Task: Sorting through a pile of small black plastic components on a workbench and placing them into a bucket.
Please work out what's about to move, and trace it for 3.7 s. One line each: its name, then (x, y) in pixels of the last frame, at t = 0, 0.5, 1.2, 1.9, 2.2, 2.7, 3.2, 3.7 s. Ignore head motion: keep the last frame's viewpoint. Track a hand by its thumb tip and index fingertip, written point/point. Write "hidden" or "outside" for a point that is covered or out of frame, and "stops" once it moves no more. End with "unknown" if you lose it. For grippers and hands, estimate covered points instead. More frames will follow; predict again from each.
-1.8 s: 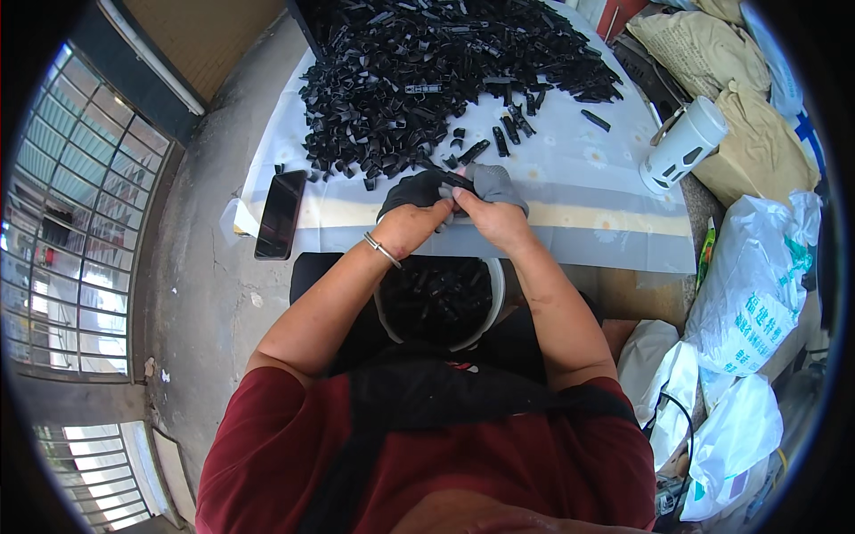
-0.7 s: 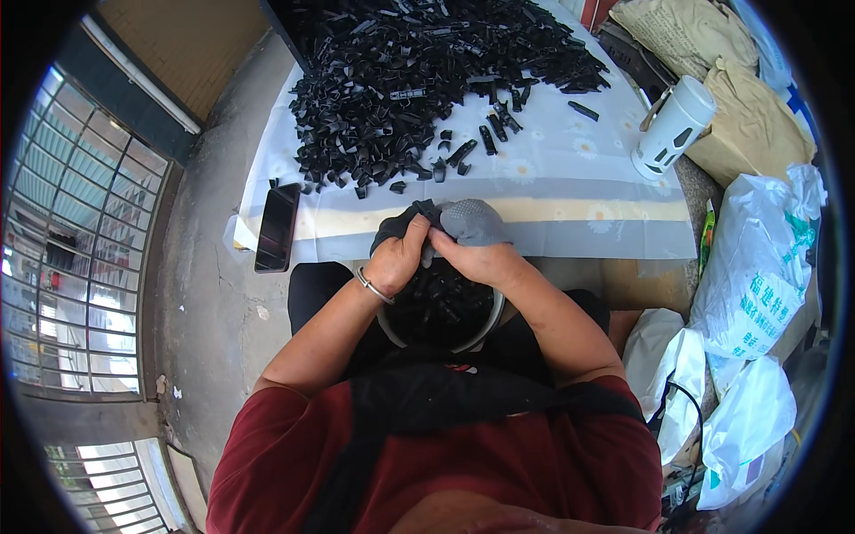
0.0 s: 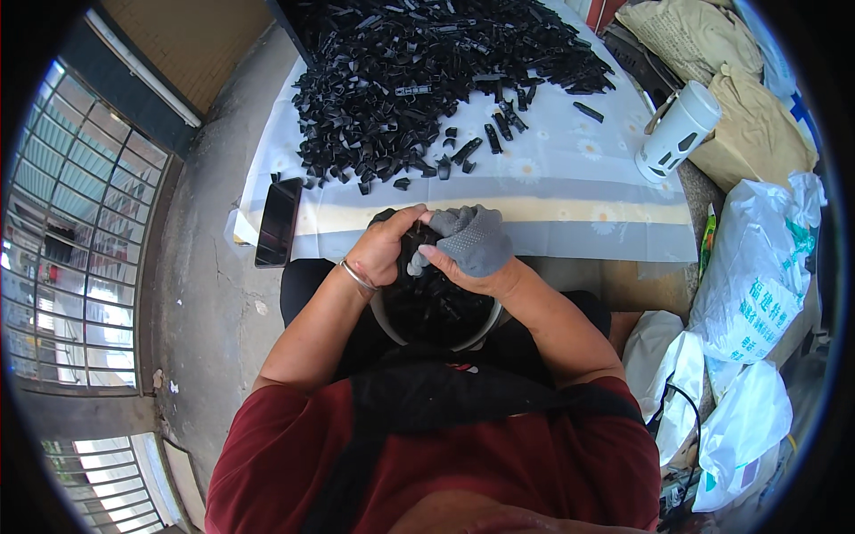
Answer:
long black plastic piece: (425, 232) (441, 206) (444, 202) (426, 223) (424, 234) hidden hidden hidden
long black plastic piece: (466, 150) (466, 150) (466, 150) (466, 150) (466, 150) (474, 148) (481, 147) (437, 206)
small black plastic clip: (444, 168) (444, 168) (444, 168) (444, 168) (444, 168) (437, 180) (430, 191) (424, 201)
left hand: (415, 204)/(436, 214) (431, 207)/(432, 226) (399, 202)/(414, 222) (408, 198)/(409, 224) (416, 213)/(415, 232) (458, 186)/(447, 174) (430, 186)/(433, 172) (429, 217)/(428, 212)
right hand: (427, 248)/(425, 221) (436, 227)/(439, 217) (453, 217)/(454, 202) (430, 240)/(440, 230) (432, 243)/(437, 232) (469, 153)/(470, 145) (480, 159)/(484, 140) (435, 223)/(435, 200)

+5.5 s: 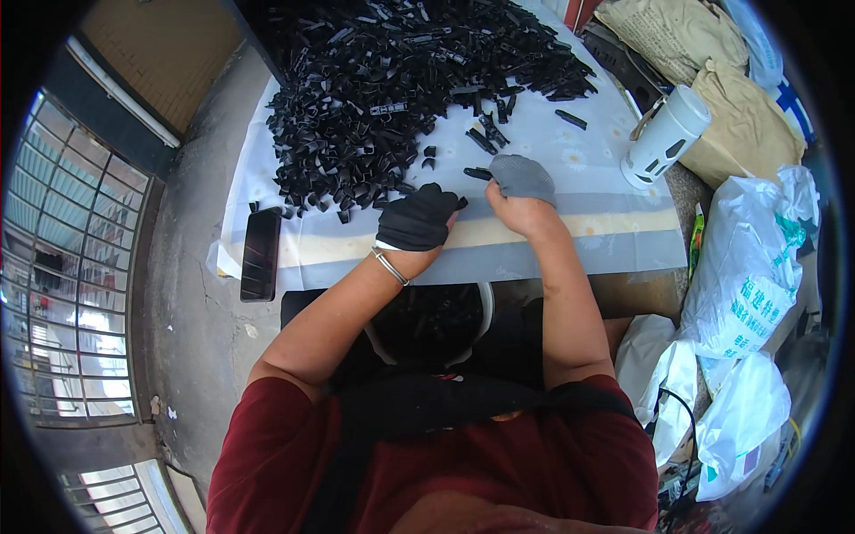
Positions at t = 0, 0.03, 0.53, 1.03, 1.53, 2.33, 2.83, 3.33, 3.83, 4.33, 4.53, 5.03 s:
long black plastic piece: (481, 174) (484, 175) (456, 203) (433, 223) (421, 245) hidden hidden hidden hidden hidden hidden hidden
small black plastic clip: (461, 203) (459, 204) (437, 211) (411, 221) hidden hidden hidden hidden hidden hidden hidden hidden
heap of long black plastic pieces: (485, 53) (485, 53) (485, 53) (485, 53) (485, 53) (450, 71) (463, 88) (481, 110) (477, 115) (467, 121) (477, 117) (486, 107)
left hand: (452, 215)/(450, 207) (449, 215)/(447, 208) (424, 208)/(419, 205) (401, 196)/(414, 220) (413, 229)/(413, 252) (403, 297)/(397, 296) (407, 310)/(396, 312) (403, 316)/(410, 301) (419, 312)/(414, 302) (416, 277)/(413, 270) (438, 295)/(442, 285) (418, 205)/(422, 188)
right hand: (493, 181)/(493, 171) (495, 185)/(494, 173) (447, 215)/(454, 200) (445, 238)/(450, 225) (419, 262)/(421, 249) (393, 137)/(401, 115) (482, 76)/(490, 69) (457, 41)/(476, 34) (485, 88)/(503, 80) (491, 97)/(504, 96) (528, 134)/(534, 127) (483, 186)/(494, 177)

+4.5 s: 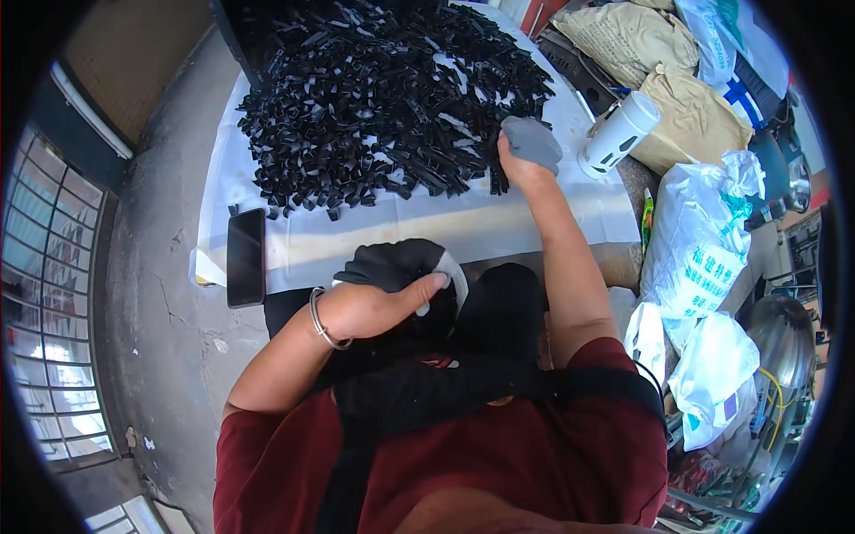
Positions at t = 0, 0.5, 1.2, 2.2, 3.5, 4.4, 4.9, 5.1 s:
long black plastic piece: hidden hidden hidden (440, 250) (424, 266) hidden hidden hidden
long black plastic piece: hidden hidden (464, 197) (464, 197) (464, 197) (463, 206) (462, 211) (436, 238)
left hand: (439, 277)/(438, 268) (394, 201)/(396, 185) (383, 213)/(384, 206) (396, 259)/(404, 261) (396, 248)/(408, 260) (429, 198)/(421, 178) (408, 209)/(399, 202) (406, 244)/(408, 238)
right hand: (496, 133)/(500, 127) (455, 180)/(464, 172) (492, 192)/(493, 189) (450, 255)/(453, 241) (437, 284)/(439, 263) (464, 194)/(464, 183) (456, 214)/(462, 202) (430, 244)/(431, 223)

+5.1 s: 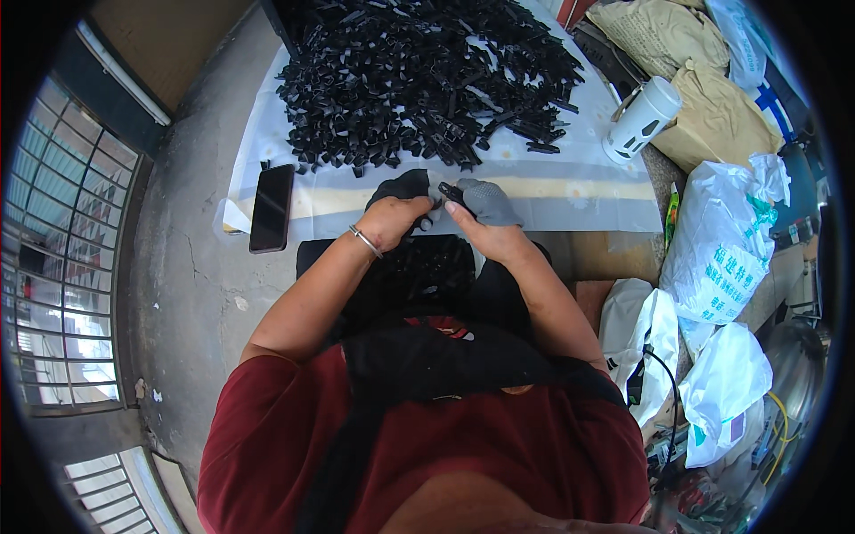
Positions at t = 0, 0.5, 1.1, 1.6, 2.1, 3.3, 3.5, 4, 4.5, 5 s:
long black plastic piece: (454, 196) (441, 223) (454, 217) (444, 226) hidden hidden hidden hidden hidden hidden
long black plastic piece: hidden hidden hidden hidden hidden (434, 244) (427, 214) (439, 222) (437, 226) hidden
left hand: (429, 207)/(431, 203) (438, 224)/(434, 220) (440, 198)/(440, 212) (444, 209)/(439, 224) (464, 170)/(466, 166) (433, 248)/(441, 237) (425, 210)/(441, 220) (420, 200)/(422, 221) (427, 204)/(428, 216) (427, 152)/(418, 142)
right hand: (450, 206)/(453, 188) (433, 233)/(439, 215) (461, 233)/(467, 212) (441, 240)/(445, 229) (477, 151)/(480, 148) (437, 251)/(430, 229) (428, 230)/(433, 213) (450, 233)/(451, 216) (446, 238)/(449, 221) (444, 167)/(446, 154)

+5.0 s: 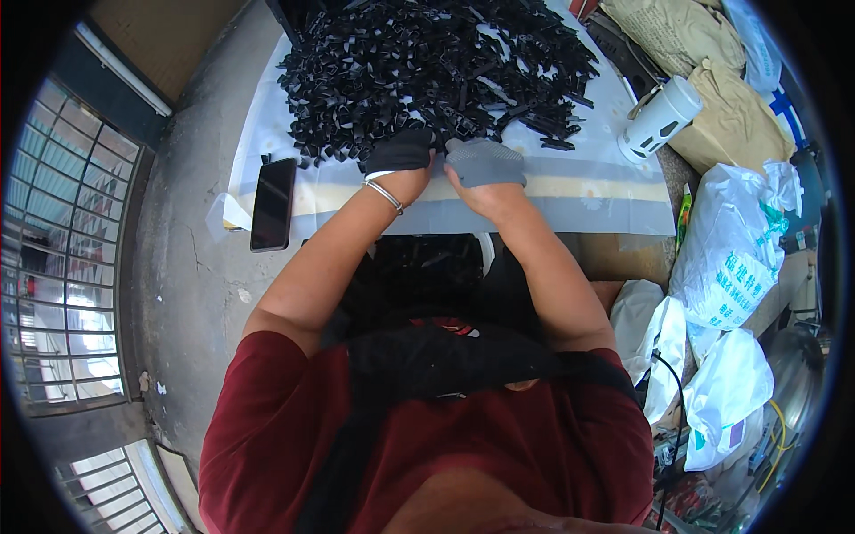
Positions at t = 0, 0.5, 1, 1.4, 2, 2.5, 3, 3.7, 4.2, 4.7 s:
long black plastic piece: hidden (487, 155) (451, 210) (451, 204) (438, 222) hidden hidden hidden hidden hidden
long black plastic piece: hidden (455, 150) (455, 150) (455, 150) (455, 150) hidden hidden (447, 239) (445, 217) hidden
left hand: (435, 146)/(426, 135) (439, 149)/(436, 135) (446, 209)/(441, 183) (423, 182)/(426, 198) (434, 198)/(428, 215) (474, 169)/(471, 159) (439, 188)/(435, 172) (455, 230)/(456, 214) (424, 191)/(434, 203) (429, 202)/(416, 203)
right hand: (454, 162)/(455, 148) (492, 167)/(494, 150) (447, 223)/(446, 202) (458, 217)/(461, 207) (434, 234)/(441, 221) (493, 146)/(486, 140) (478, 163)/(472, 154) (448, 248)/(442, 226) (458, 231)/(464, 217) (446, 220)/(454, 207)

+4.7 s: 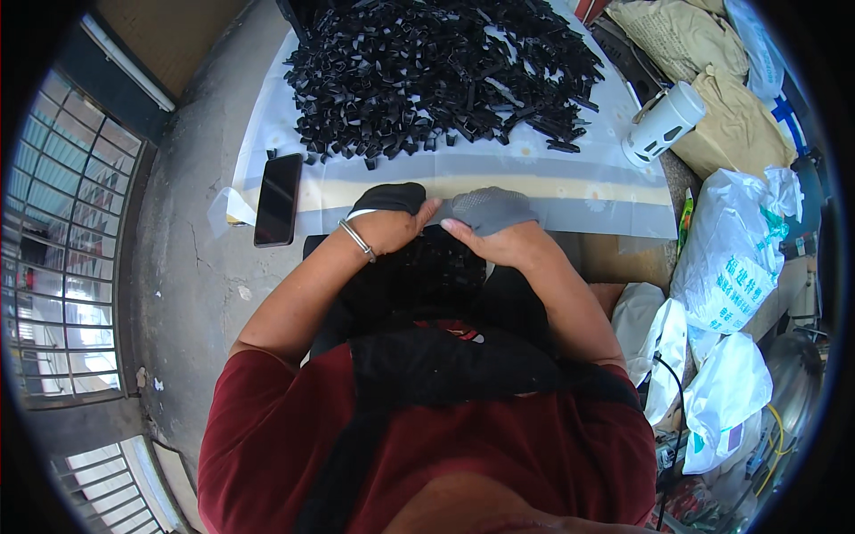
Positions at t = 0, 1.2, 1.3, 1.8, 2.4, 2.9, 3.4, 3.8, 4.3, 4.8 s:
long black plastic piece: hidden (467, 159) (466, 159) (443, 197) (447, 215) hidden hidden hidden hidden hidden
long black plastic piece: hidden hidden hidden hidden hidden hidden (474, 187) (451, 215) (449, 213) hidden
left hand: (437, 201)/(423, 202) (413, 167)/(418, 154) (412, 166)/(417, 153) (429, 186)/(434, 204) (436, 195)/(436, 206) (413, 209)/(418, 201) (441, 218)/(433, 212) (444, 208)/(449, 213) (428, 191)/(432, 210) (430, 205)/(417, 210)
right hand: (453, 219)/(461, 207) (474, 164)/(477, 149) (472, 163)/(476, 149) (438, 213)/(452, 202) (452, 227)/(459, 217) (481, 146)/(476, 130) (477, 195)/(475, 177) (444, 233)/(447, 214) (457, 230)/(463, 214) (449, 215)/(455, 208)

